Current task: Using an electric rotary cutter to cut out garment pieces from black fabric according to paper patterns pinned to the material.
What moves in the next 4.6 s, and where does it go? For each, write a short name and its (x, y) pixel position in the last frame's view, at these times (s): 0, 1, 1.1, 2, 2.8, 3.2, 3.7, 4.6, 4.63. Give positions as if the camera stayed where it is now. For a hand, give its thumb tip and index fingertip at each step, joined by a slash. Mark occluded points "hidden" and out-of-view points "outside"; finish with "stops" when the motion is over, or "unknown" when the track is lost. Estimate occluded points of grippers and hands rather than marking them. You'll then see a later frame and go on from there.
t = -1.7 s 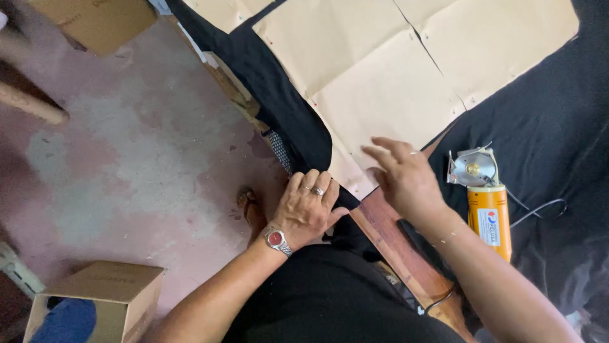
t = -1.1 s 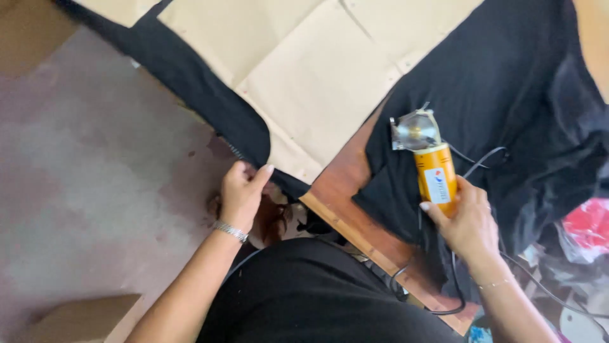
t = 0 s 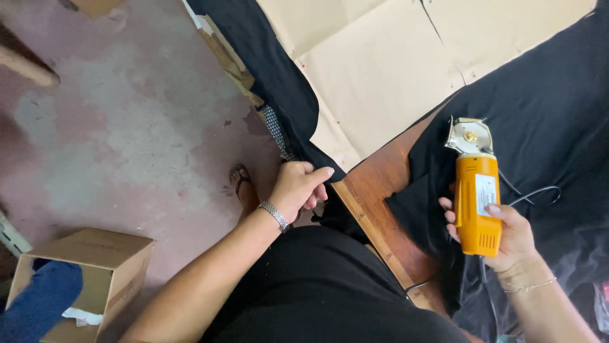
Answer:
yellow electric rotary cutter: (476, 186) (411, 221) (408, 218) (393, 199) (373, 183) (361, 172) (377, 195) (315, 232) (313, 234)
black fabric offcut strip: (293, 110) (293, 111) (294, 111) (295, 110) (297, 107) (296, 103) (291, 88) (266, 48) (266, 50)
left hand: (331, 171)/(321, 192) (330, 180)/(315, 196) (329, 181)/(315, 196) (332, 179)/(322, 195) (332, 181)/(325, 196) (328, 185)/(325, 194) (274, 154)/(265, 141) (292, 103)/(284, 110) (290, 102)/(286, 110)
right hand: (488, 212)/(452, 189) (433, 271)/(435, 222) (427, 268)/(429, 221) (407, 248)/(412, 205) (385, 228)/(391, 185) (373, 217)/(377, 173) (399, 247)/(392, 198) (281, 264)/(324, 249) (277, 263)/(323, 250)

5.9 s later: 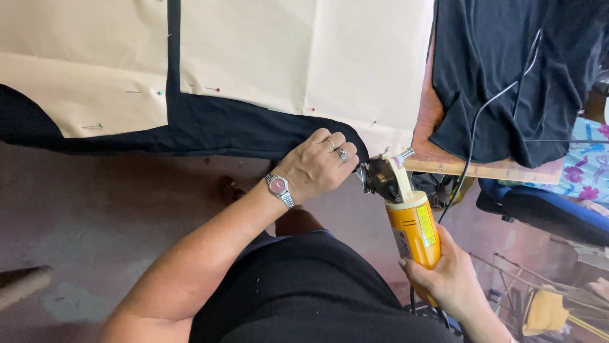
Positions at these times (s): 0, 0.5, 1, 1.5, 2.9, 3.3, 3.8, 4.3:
yellow electric rotary cutter: (409, 217) (405, 214) (406, 207) (407, 195) (407, 162) (405, 152) (402, 141) (392, 131)
black fabric offcut strip: (266, 131) (259, 130) stops
left hand: (348, 145)/(346, 158) (342, 145)/(343, 159) (343, 147)/(344, 161) (340, 148)/(340, 161) (333, 155)/(337, 167) (331, 158)/(336, 166) (331, 160)/(333, 171) (334, 162)/(334, 174)
right hand: (398, 262)/(417, 230) (390, 254)/(409, 228) (392, 247)/(411, 223) (395, 237)/(414, 209) (412, 211)/(420, 161) (417, 202)/(421, 153) (419, 191)/(417, 140) (411, 183)/(408, 129)

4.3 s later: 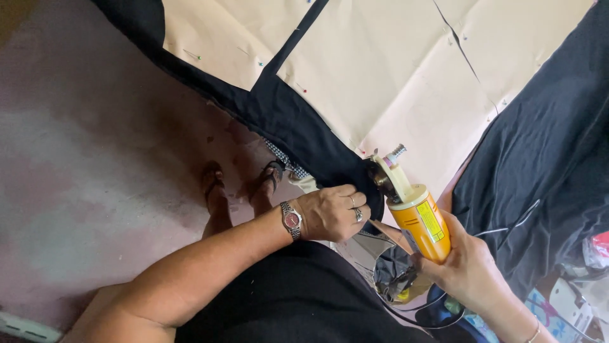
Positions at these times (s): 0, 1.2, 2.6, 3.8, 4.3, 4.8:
yellow electric rotary cutter: (415, 211) (394, 171) (349, 106) (362, 124) (348, 113) (338, 109)
black fabric offcut strip: (314, 143) (320, 143) (328, 143) (322, 158) (319, 160) (313, 160)
left hand: (364, 209)/(354, 218) (349, 218)/(357, 211) (348, 221)/(346, 219) (288, 134)/(263, 131) (288, 139)/(274, 131) (239, 120)/(203, 93)
right hand: (411, 262)/(427, 216) (397, 223)/(411, 173) (353, 162)/(367, 109) (383, 176)/(384, 113) (368, 165)/(369, 101) (357, 162)/(358, 97)

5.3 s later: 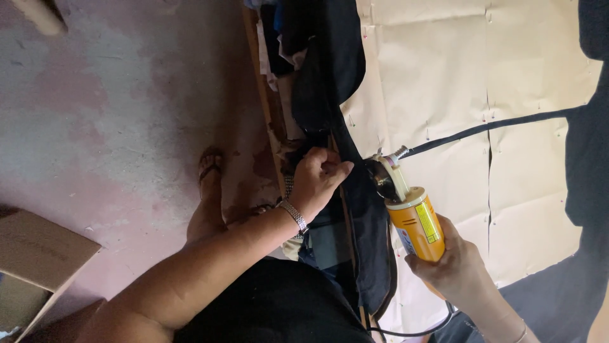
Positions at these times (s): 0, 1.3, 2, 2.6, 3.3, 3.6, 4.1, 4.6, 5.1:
yellow electric rotary cutter: (412, 212) (401, 192) (397, 179) (392, 164) (373, 125) (377, 97) (465, 285) outside outside
black fabric offcut strip: (371, 236) (369, 228) (369, 223) (369, 218) (366, 208) (362, 207) (263, 145) (124, 260) (141, 221)
left hand: (351, 166)/(339, 168) (347, 167)/(341, 167) (349, 167)/(341, 173) (349, 170)/(341, 173) (351, 174)/(344, 175) (335, 190)/(333, 188) (272, 121)/(272, 119) (151, 225)/(131, 206) (122, 199)/(123, 195)
right hand: (407, 259)/(428, 216) (398, 240)/(418, 195) (390, 227)/(412, 183) (385, 211)/(407, 169) (371, 174)/(387, 130) (353, 156)/(375, 114) (421, 312)/(432, 272) outside outside

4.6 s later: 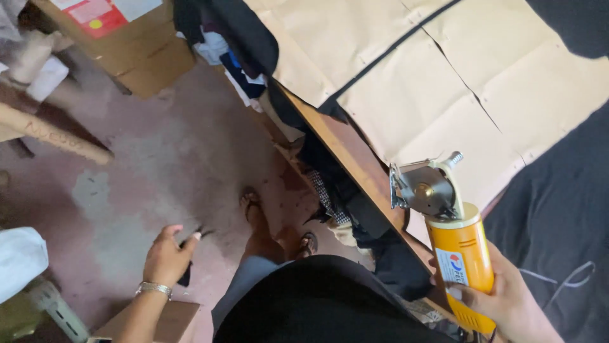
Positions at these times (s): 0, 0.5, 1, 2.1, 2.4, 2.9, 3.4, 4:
yellow electric rotary cutter: (457, 240) outside outside (392, 306) (338, 252) (347, 185) (308, 178) (285, 153)
black fabric offcut strip: (187, 267) (188, 238) (315, 274) hidden hidden hidden hidden hidden
left hand: (195, 236)/(179, 230) (174, 231)/(176, 231) (314, 311)/(313, 303) (180, 248)/(179, 231) (184, 171)/(190, 163) (275, 70)/(275, 71) (303, 70)/(313, 78) (291, 91)/(315, 89)
right hand: (449, 284)/(450, 243) outside outside outside/(374, 314) (326, 289)/(331, 262) (330, 206)/(337, 197) (279, 187)/(305, 191) (241, 148)/(282, 169)

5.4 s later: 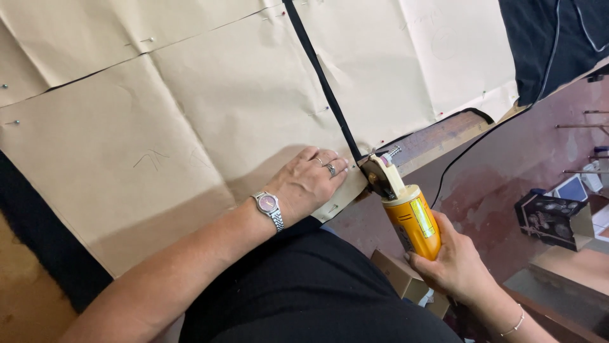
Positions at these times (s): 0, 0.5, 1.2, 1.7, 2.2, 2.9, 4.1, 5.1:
yellow electric rotary cutter: (407, 210) (402, 201) (393, 180) (387, 163) (382, 146) (368, 119) (344, 69) (328, 34)
left hand: (327, 175)/(345, 168) (330, 192)/(334, 136) (330, 192)/(327, 120) (333, 190)/(322, 114) (294, 107)/(313, 94) (307, 120)/(298, 62) (295, 85)/(281, 27) (272, 39)/outside
right hand: (407, 256)/(421, 215) (404, 246)/(417, 207) (392, 225)/(409, 185) (383, 207)/(399, 168) (377, 190)/(395, 149) (365, 162)/(382, 128) (341, 110)/(361, 76) (323, 83)/(343, 46)

